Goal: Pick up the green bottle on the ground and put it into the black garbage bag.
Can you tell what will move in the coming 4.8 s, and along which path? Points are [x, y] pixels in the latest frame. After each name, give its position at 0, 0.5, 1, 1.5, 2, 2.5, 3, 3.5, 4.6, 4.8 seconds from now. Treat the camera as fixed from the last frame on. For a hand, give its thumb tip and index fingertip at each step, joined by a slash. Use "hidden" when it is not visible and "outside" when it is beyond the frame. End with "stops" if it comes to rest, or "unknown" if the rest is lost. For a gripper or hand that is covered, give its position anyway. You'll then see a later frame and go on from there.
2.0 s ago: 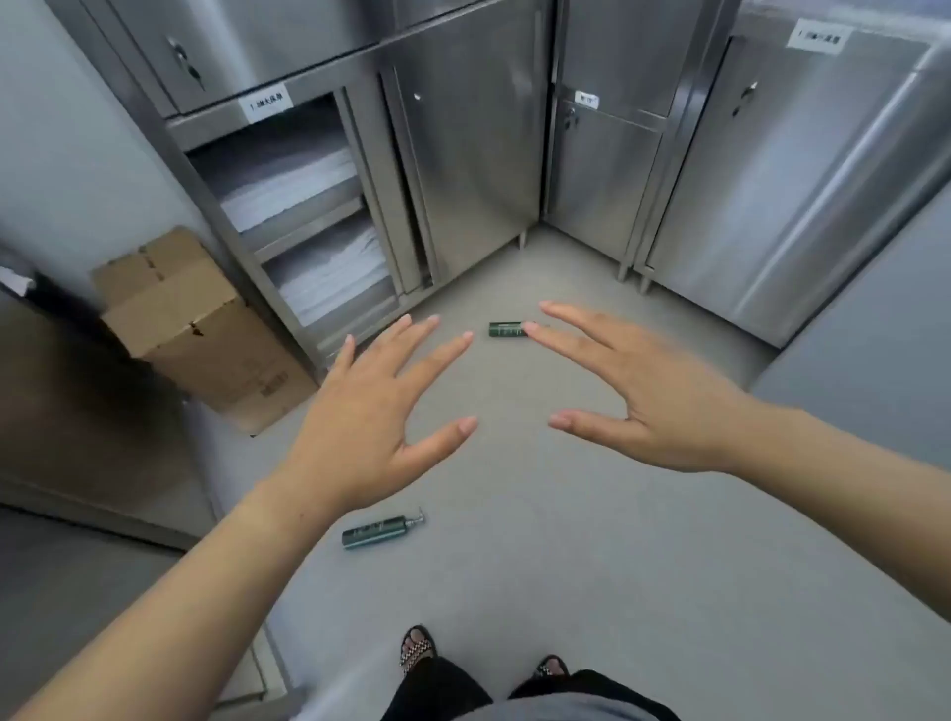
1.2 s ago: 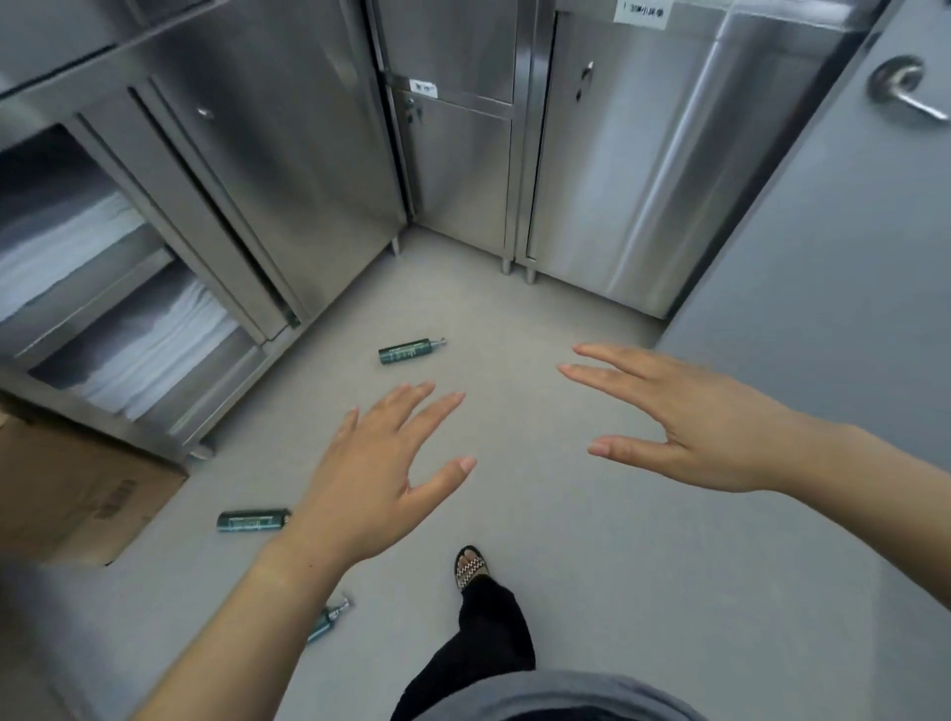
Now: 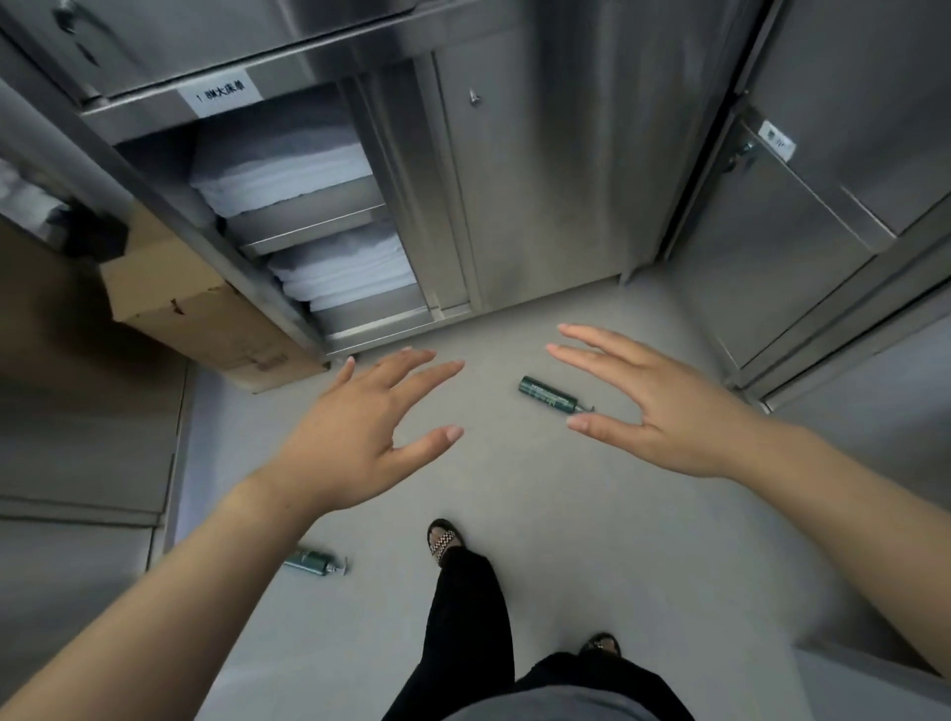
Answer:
green pump bottle: [550, 395] [550, 395] [550, 395] [550, 395] [534, 417] [524, 423] [462, 431] [426, 435] [415, 443] [415, 440]
green pump bottle: [342, 446] [342, 446] [342, 446] [342, 446] [342, 446] [342, 446] [342, 446] [342, 446] [360, 460] [361, 462]
left hand: [455, 425]/[463, 359] [445, 285]/[458, 262] [489, 359]/[490, 344] [496, 419]/[495, 404] [488, 431]/[485, 413] [486, 429]/[484, 414] [417, 456]/[408, 448] [373, 450]/[365, 442] [374, 463]/[354, 451] [371, 460]/[349, 447]
right hand: [572, 421]/[545, 342] [508, 275]/[507, 247] [529, 354]/[530, 336] [534, 407]/[536, 385] [525, 418]/[528, 394] [516, 426]/[518, 399] [456, 435]/[450, 410] [420, 441]/[409, 416] [406, 450]/[398, 424] [407, 447]/[398, 421]

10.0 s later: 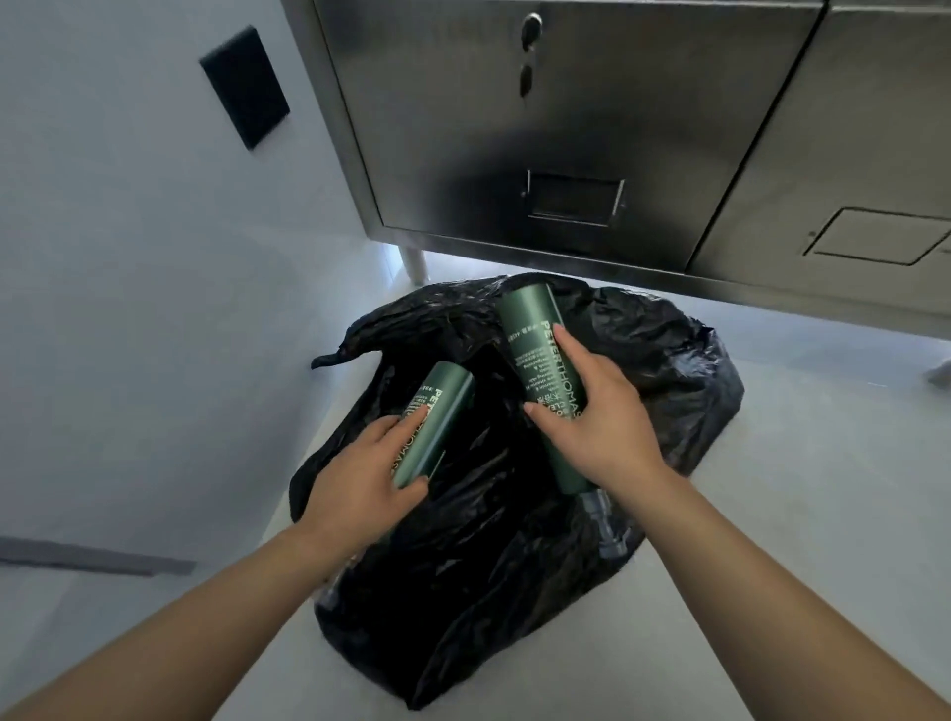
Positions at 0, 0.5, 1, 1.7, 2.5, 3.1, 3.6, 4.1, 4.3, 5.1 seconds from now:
green pump bottle: [551, 389] [596, 471] [582, 453] [452, 480] [418, 464] [484, 501] stops
green pump bottle: [418, 444] [421, 495] [420, 473] [429, 486] stops
left hand: [425, 473]/[421, 397] [432, 521]/[425, 459] [458, 480]/[441, 434] [402, 454]/[411, 442] [413, 430]/[392, 384] [469, 501]/[454, 445] [453, 507]/[440, 460] [497, 451]/[490, 405] [625, 407]/[597, 333] unknown
right hand: [527, 401]/[558, 317] [569, 477]/[594, 414] [555, 464]/[582, 395] [428, 498]/[439, 418] [503, 462]/[518, 408] [618, 430]/[605, 398] [673, 472]/[660, 443] [639, 458]/[653, 413] [805, 484]/[799, 393] unknown

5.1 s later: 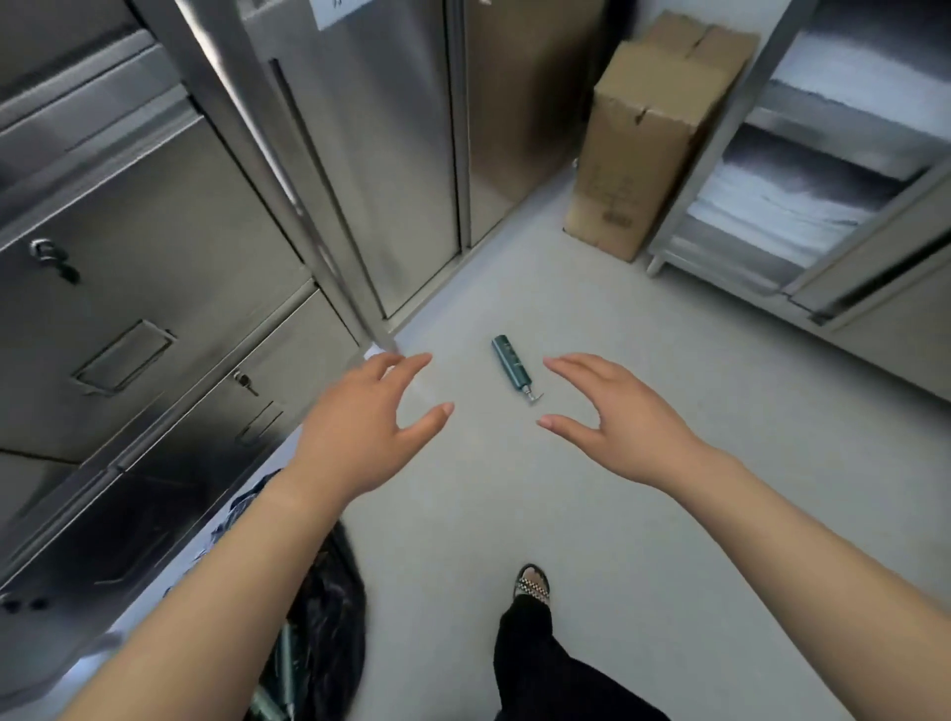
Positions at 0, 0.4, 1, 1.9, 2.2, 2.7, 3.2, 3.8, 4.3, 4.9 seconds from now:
green pump bottle: [511, 363] [511, 363] [511, 363] [503, 364] [482, 371] [415, 412] [312, 510] [220, 609] [164, 720] [226, 684]
left hand: [450, 402]/[432, 350] [463, 313]/[448, 277] [477, 352]/[470, 340] [481, 391]/[472, 376] [455, 406]/[440, 395] [397, 454]/[377, 442] [296, 570]/[267, 555] [230, 661]/[204, 654] outside [209, 711]/outside
right hand: [541, 417]/[545, 358] [522, 330]/[527, 290] [504, 342]/[511, 322] [499, 371]/[505, 348] [484, 378]/[481, 355] [422, 423]/[408, 398] [319, 522]/[296, 497] [230, 623]/[203, 600] outside/[140, 719] [237, 693]/[198, 686]

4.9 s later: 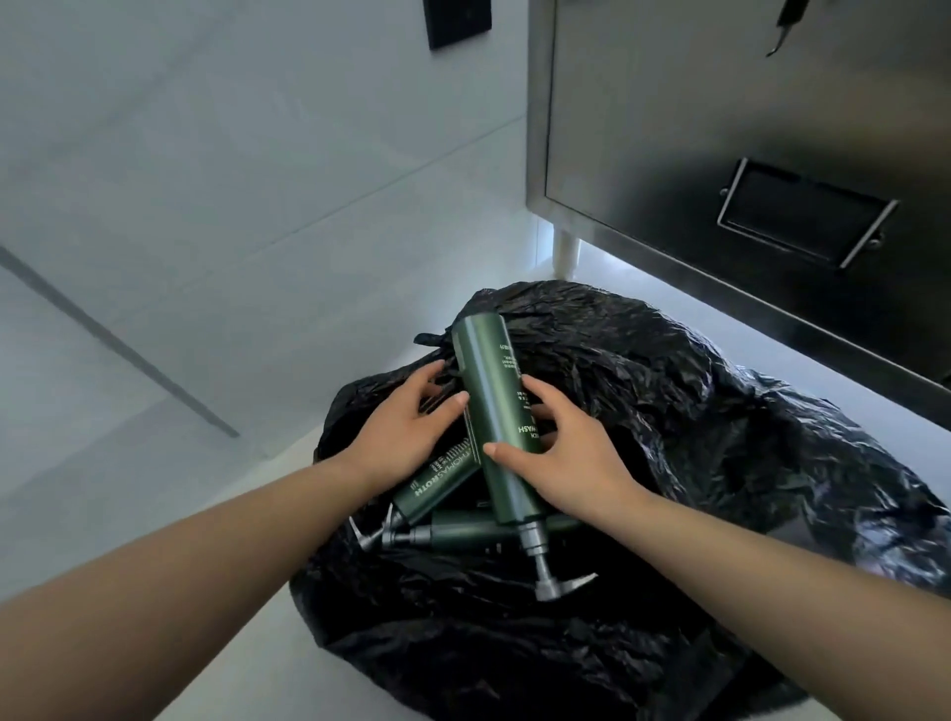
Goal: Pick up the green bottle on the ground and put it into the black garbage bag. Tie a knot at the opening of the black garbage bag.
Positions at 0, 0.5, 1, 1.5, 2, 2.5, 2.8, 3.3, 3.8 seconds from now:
green pump bottle: [501, 419] [498, 459] [433, 457] [496, 434] [543, 422] [536, 455] stops
black garbage bag: [609, 520] [609, 520] [585, 513] [604, 501] [585, 479] [520, 441] [505, 481] [503, 520] [501, 501]
left hand: [465, 391]/[448, 358] [500, 428]/[477, 364] [450, 432]/[424, 357] [522, 449]/[550, 370] [573, 432]/[608, 362] [558, 451]/[616, 384] [558, 405]/[611, 352] [538, 531]/[588, 486] [570, 540]/[599, 508]
right hand: [484, 445]/[515, 366] [507, 457]/[527, 396] [591, 418]/[585, 365] [702, 337]/[701, 298] [709, 354]/[710, 314] [707, 389]/[714, 346] [692, 426]/[727, 368] [622, 582]/[705, 542] [748, 591]/[794, 547]

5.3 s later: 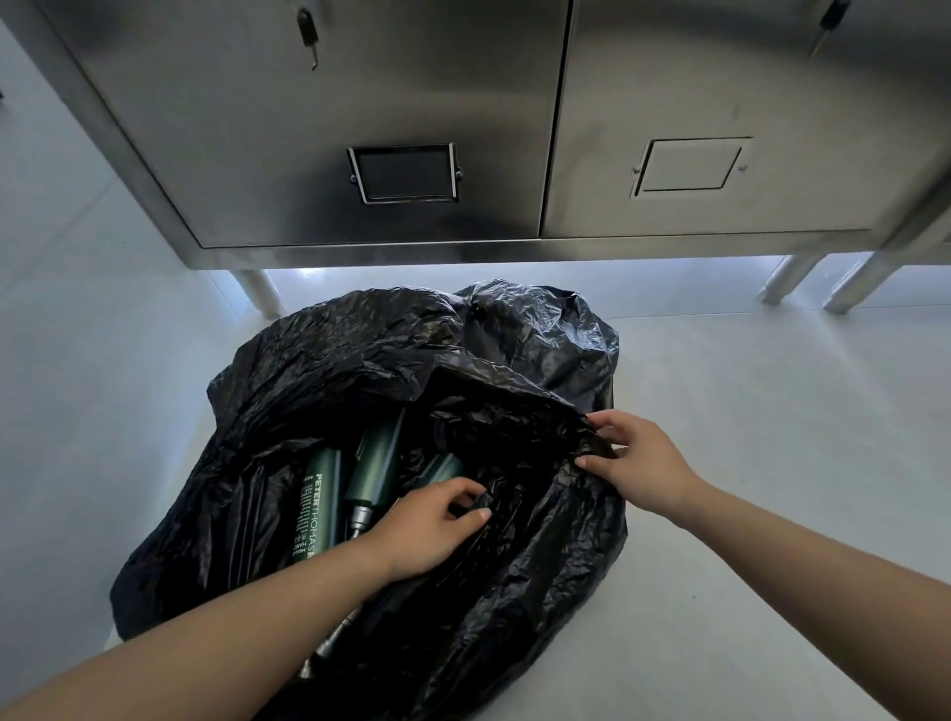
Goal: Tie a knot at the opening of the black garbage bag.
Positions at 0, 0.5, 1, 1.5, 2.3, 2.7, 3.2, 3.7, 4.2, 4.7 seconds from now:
black garbage bag: [394, 498] [401, 501] [386, 480] [367, 475] [363, 478] [356, 475] [355, 459] [519, 309] [529, 381] [493, 393]
left hand: [491, 509]/[490, 487] [523, 507]/[520, 487] [416, 439]/[418, 396] [396, 425]/[396, 405] [249, 406]/[249, 388] [253, 418]/[221, 378] [284, 393]/[280, 361] [478, 193]/[457, 165] [530, 307]/[579, 297] [561, 358]/[554, 340]
right hand: [574, 460]/[575, 432] [583, 456]/[581, 418] [451, 418]/[441, 363] [448, 424]/[447, 380] [462, 411]/[459, 403] [466, 423]/[463, 419] [511, 330]/[506, 339] [882, 53]/[849, 64] [699, 234]/[678, 229] [681, 242]/[677, 215]

